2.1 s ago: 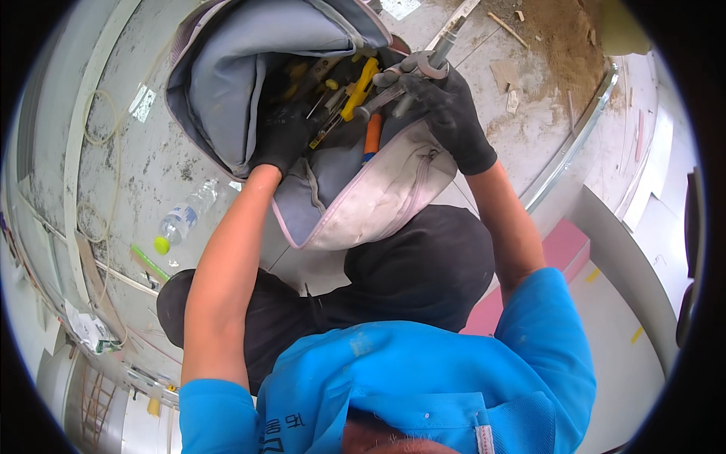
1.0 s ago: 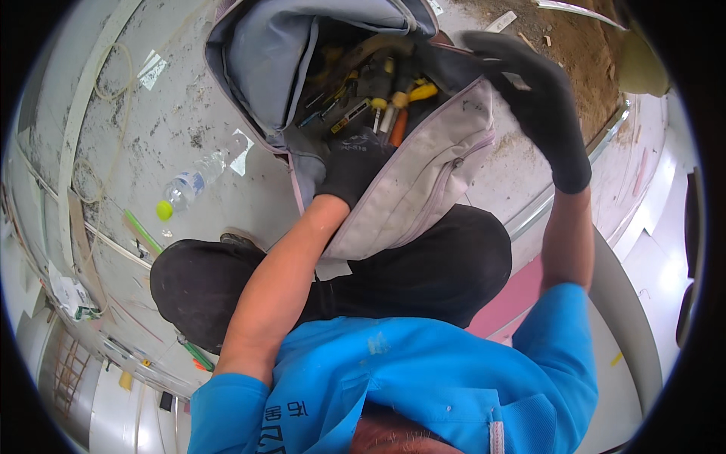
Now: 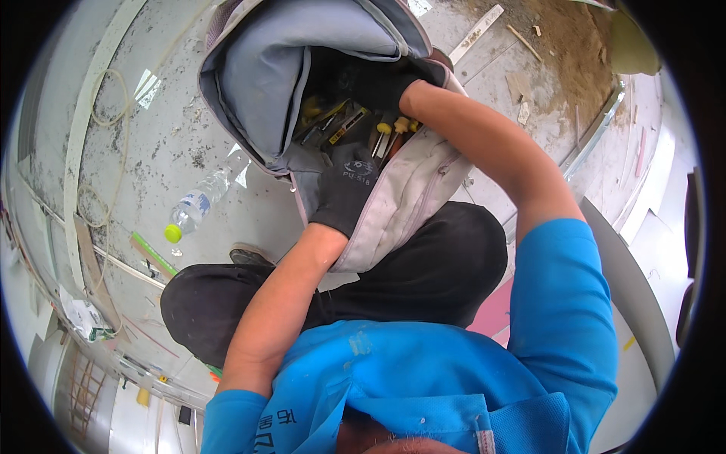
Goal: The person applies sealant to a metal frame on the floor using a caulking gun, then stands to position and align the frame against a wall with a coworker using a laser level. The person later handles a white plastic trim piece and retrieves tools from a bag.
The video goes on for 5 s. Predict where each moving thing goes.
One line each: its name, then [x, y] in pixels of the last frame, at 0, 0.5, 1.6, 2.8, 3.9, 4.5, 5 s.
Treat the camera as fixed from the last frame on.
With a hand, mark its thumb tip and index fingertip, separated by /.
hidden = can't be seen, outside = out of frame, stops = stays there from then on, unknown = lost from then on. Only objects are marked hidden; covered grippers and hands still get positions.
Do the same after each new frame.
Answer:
pink and gray tool backpack: [340, 125] [341, 127] [336, 135] [342, 123] [341, 110] [337, 128] [340, 138]
yellow chalk line reel and drill bit: hidden hidden [327, 147] [322, 149] [252, 101] [271, 106] [326, 127]
left hand: [368, 172]/[357, 159] [331, 98]/[329, 73] [322, 121]/[328, 92] [331, 159]/[329, 151] [261, 119]/[270, 101] [281, 110]/[283, 113] [309, 117]/[308, 113]
right hand: [353, 93]/[337, 80] [391, 128]/[373, 109] [345, 111]/[329, 94] [380, 102]/[377, 94] [374, 104]/[359, 96] [337, 108]/[329, 104] [386, 131]/[374, 133]

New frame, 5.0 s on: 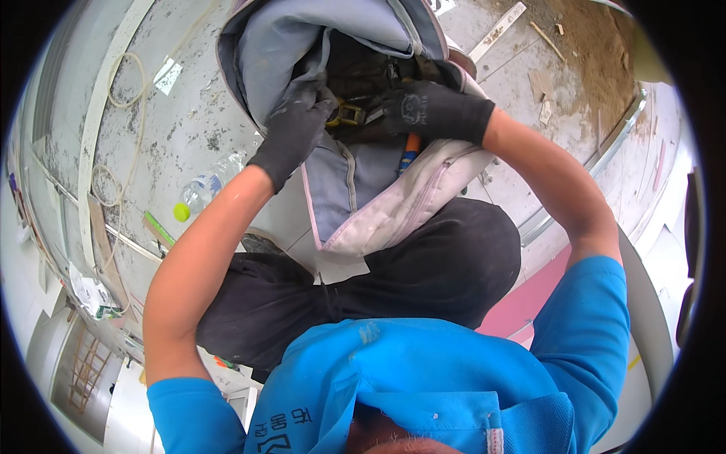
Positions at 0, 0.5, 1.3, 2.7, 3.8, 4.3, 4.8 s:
yellow chalk line reel and drill bit: [344, 113] [345, 118] [372, 227] [346, 205] [330, 248] [343, 275] [337, 268]
left hand: [326, 103]/[325, 98] [338, 119]/[341, 110] [374, 237]/[389, 213] [345, 213]/[345, 194] [339, 272]/[342, 265] [348, 284]/[362, 262] [337, 281]/[347, 268]
right hand: [404, 121]/[393, 122] [419, 98]/[402, 94] [393, 104]/[374, 85] [360, 49]/[333, 53] [361, 89]/[360, 78] [349, 71]/[339, 64] [361, 38]/[357, 32]

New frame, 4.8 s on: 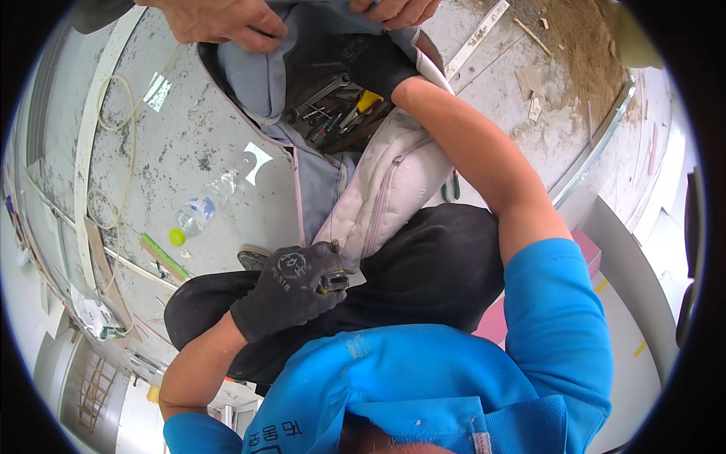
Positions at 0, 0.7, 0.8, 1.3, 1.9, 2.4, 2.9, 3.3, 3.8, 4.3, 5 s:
pink and gray tool backpack: [340, 125] [340, 125] [340, 125] [340, 125] [349, 145] [360, 151] [338, 130] [338, 130] [338, 130] [338, 130] [344, 142]
yellow chalk line reel and drill bit: [334, 283] [340, 286] [343, 288] [312, 273] [150, 268] [115, 266] [335, 148] [506, 195] [538, 208] hidden hidden
bunch of yellow utility knife and metal files: hidden hidden hidden hidden [334, 120] [340, 116] [505, 129] hidden [548, 195] [474, 188] [474, 188]
left hand: [334, 296]/[343, 283] [346, 295]/[357, 271] [350, 297]/[358, 275] [324, 299]/[336, 259] [145, 304]/[134, 214] [164, 294]/[156, 178] [290, 205]/[341, 3] unknown
right hand: [344, 49]/[340, 42] [375, 98]/[362, 77] [383, 112]/[362, 88] [373, 126]/[354, 110] [360, 97]/[354, 99] [381, 91]/[349, 81] [419, 117]/[411, 74] unknown

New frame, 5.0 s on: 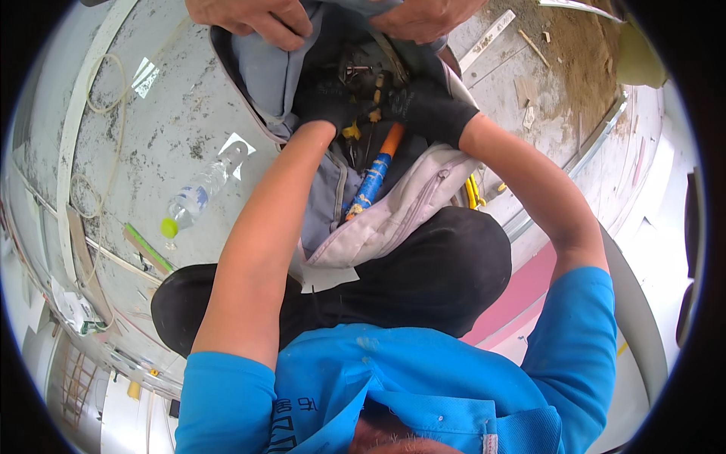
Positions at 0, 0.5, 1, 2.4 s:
pink and gray tool backpack: [352, 136] [359, 141] [372, 166] [353, 138]
bunch of green-yellow pliers and wrench: [357, 125] [338, 122] [393, 95] [139, 255]
left hand: [361, 98]/[344, 73] [334, 82]/[330, 63] [344, 134]/[337, 83] [105, 269]/[95, 209]
right hand: [390, 111]/[386, 107] [366, 98]/[342, 93] [370, 96]/[348, 91] [371, 92]/[364, 79]

